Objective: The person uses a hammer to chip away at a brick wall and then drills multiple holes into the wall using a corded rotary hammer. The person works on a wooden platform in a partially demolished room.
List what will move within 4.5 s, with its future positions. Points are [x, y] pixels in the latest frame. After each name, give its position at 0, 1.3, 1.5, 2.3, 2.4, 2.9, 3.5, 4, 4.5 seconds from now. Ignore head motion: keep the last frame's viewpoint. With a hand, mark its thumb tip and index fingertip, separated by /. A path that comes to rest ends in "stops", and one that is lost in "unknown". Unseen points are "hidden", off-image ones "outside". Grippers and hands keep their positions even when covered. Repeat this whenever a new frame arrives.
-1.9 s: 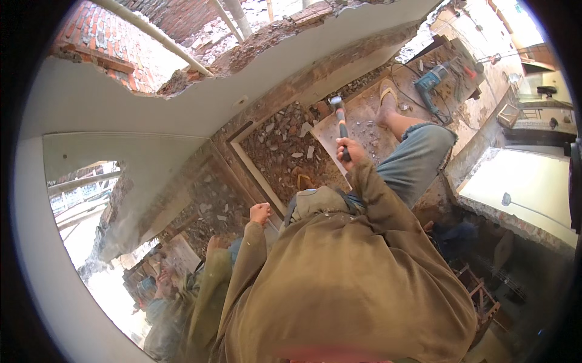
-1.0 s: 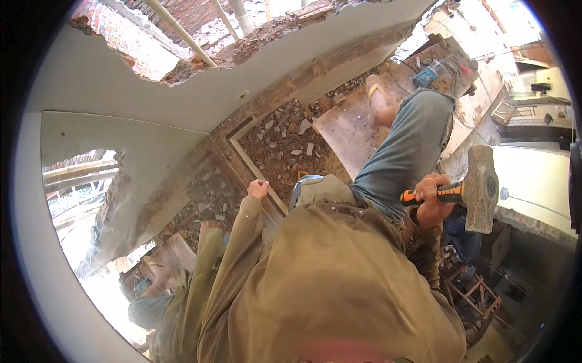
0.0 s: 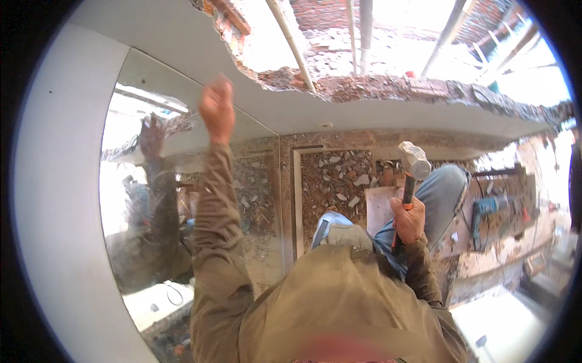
hammer with orange and black handle: [409, 188] [353, 162] [355, 159] [383, 123] [392, 118] [397, 122] [396, 121] [395, 120] [417, 121]
left hand: [227, 82]/[227, 85] outside/[101, 16] [138, 9]/[89, 26] [125, 32]/[84, 47] [132, 23]/[87, 42] [143, 7]/[94, 26] [109, 29]/[75, 41] [94, 34]/[81, 42] [182, 25]/[154, 31]
right hand: [392, 198]/[396, 210] [343, 172]/[349, 177] [345, 166]/[349, 171] [377, 119]/[377, 123] [389, 113]/[391, 118] [396, 115]/[388, 111] [400, 115]/[386, 112] [397, 113]/[385, 112] [412, 117]/[410, 125]

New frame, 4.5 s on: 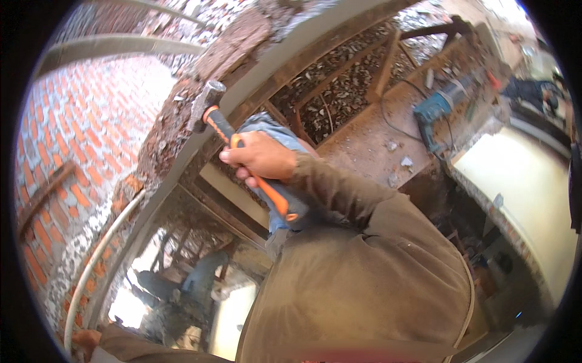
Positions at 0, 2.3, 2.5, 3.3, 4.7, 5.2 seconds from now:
teal Makita corded rotary hammer: [444, 102] [472, 184] [432, 336] [183, 296] [132, 324] [35, 178]
right hand: [224, 159]/[234, 164] [466, 252]/[469, 228] [418, 342]/[435, 312] outside/[264, 340] outside unknown

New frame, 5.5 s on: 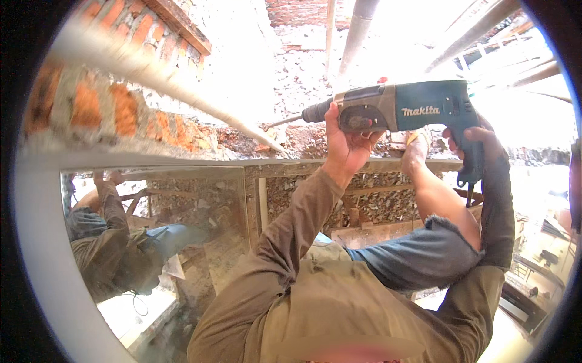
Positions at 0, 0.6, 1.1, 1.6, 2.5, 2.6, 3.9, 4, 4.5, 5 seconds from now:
teal Makita corded rotary hammer: [405, 107] [370, 117] [354, 124] [345, 121] [341, 99] [342, 104] [338, 121] [337, 119] [336, 88] [343, 114]
left hand: [329, 104]/[358, 100] [296, 118]/[321, 106] [284, 127]/[308, 112] [281, 124]/[301, 109] [284, 116]/[300, 102] [284, 119]/[302, 103] [423, 159]/[409, 144] [423, 155]/[407, 141] [416, 113]/[406, 109] [322, 134]/[354, 133]
right hand: [468, 130]/[452, 111] [431, 142]/[415, 105] [416, 152]/[412, 101] [398, 147]/[390, 108] [381, 84]/[377, 85] [381, 95]/[376, 89] [377, 124]/[376, 106] [377, 117]/[375, 102] [369, 77]/[365, 82] [370, 134]/[365, 100]

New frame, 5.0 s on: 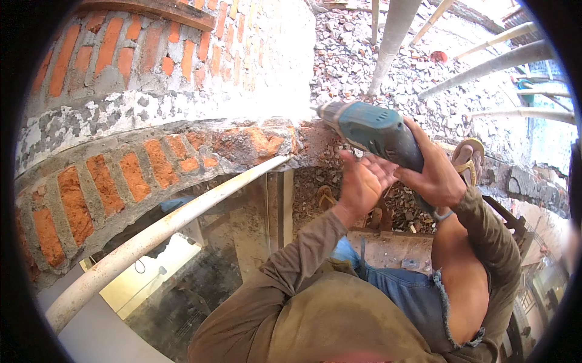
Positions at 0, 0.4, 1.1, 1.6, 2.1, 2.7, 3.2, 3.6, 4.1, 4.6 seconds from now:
teal Makita corded rotary hammer: [368, 130] [401, 131] [420, 110] [407, 121] [405, 130] [403, 122] [364, 134] [357, 137] [356, 114] [356, 115]
left hand: [337, 151]/[385, 148] [349, 117]/[377, 108] [351, 115]/[381, 104] [331, 127]/[355, 113] [327, 135]/[352, 117] [331, 124]/[350, 117] [292, 137]/[316, 115] [287, 131]/[314, 110] [285, 123]/[304, 106] [296, 126]/[324, 107]
right hand: [401, 169]/[405, 114] [435, 177]/[442, 126] [485, 110]/[471, 97] [469, 129]/[461, 106] [458, 152]/[453, 123] [473, 140]/[455, 118] [419, 157]/[414, 127] [407, 171]/[406, 132] [418, 119]/[408, 103] [407, 115]/[400, 109]

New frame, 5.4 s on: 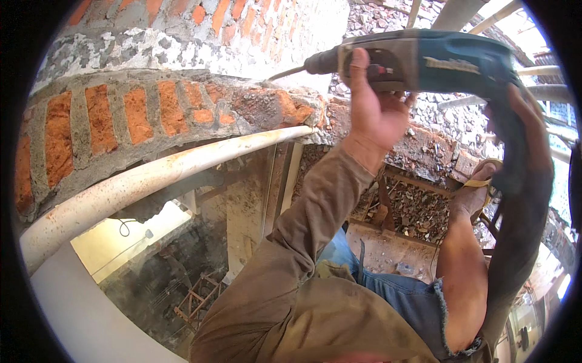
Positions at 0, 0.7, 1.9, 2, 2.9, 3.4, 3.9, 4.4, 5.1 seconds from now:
teal Makita corded rotary hammer: [432, 64] [390, 335] [291, 274] [279, 267] [300, 234] [303, 257] [282, 234] [306, 261] [300, 250]
left hand: [353, 56]/[378, 65] [314, 291]/[379, 284] [260, 208]/[311, 209] [252, 198]/[308, 208] [267, 167]/[302, 172] [262, 193]/[299, 192] [251, 164]/[286, 164] [267, 192]/[301, 194] [280, 182]/[313, 192]
right hand: [517, 106]/[498, 86] outside [272, 331]/[313, 334] [262, 326]/[293, 330] [281, 287]/[329, 279] [295, 317]/[344, 299] [265, 289]/[307, 282] [287, 319]/[340, 295] [279, 299]/[326, 301]

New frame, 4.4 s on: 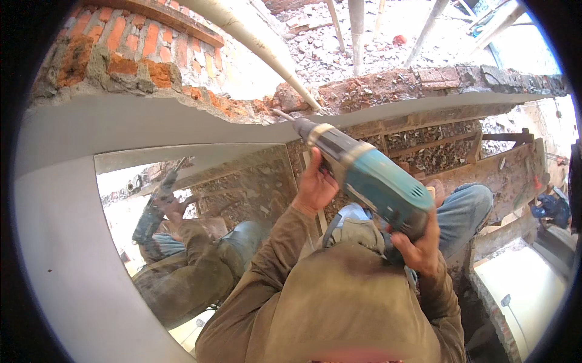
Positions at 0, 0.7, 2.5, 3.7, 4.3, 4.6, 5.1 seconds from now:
teal Makita corded rotary hammer: [368, 177] [359, 171] [338, 123] [326, 143] [317, 133] [314, 130] [311, 117]
left hand: [310, 149]/[334, 140] [315, 139]/[342, 132] [286, 124]/[308, 101] [377, 224]/[375, 178] [390, 195]/[387, 164] [381, 197]/[379, 166] [265, 121]/[291, 96]
right hand: [387, 240]/[412, 188] [368, 233]/[406, 189] [351, 170]/[366, 108] [339, 185]/[356, 135] [329, 168]/[343, 119] [325, 163]/[340, 112] [326, 160]/[338, 124]

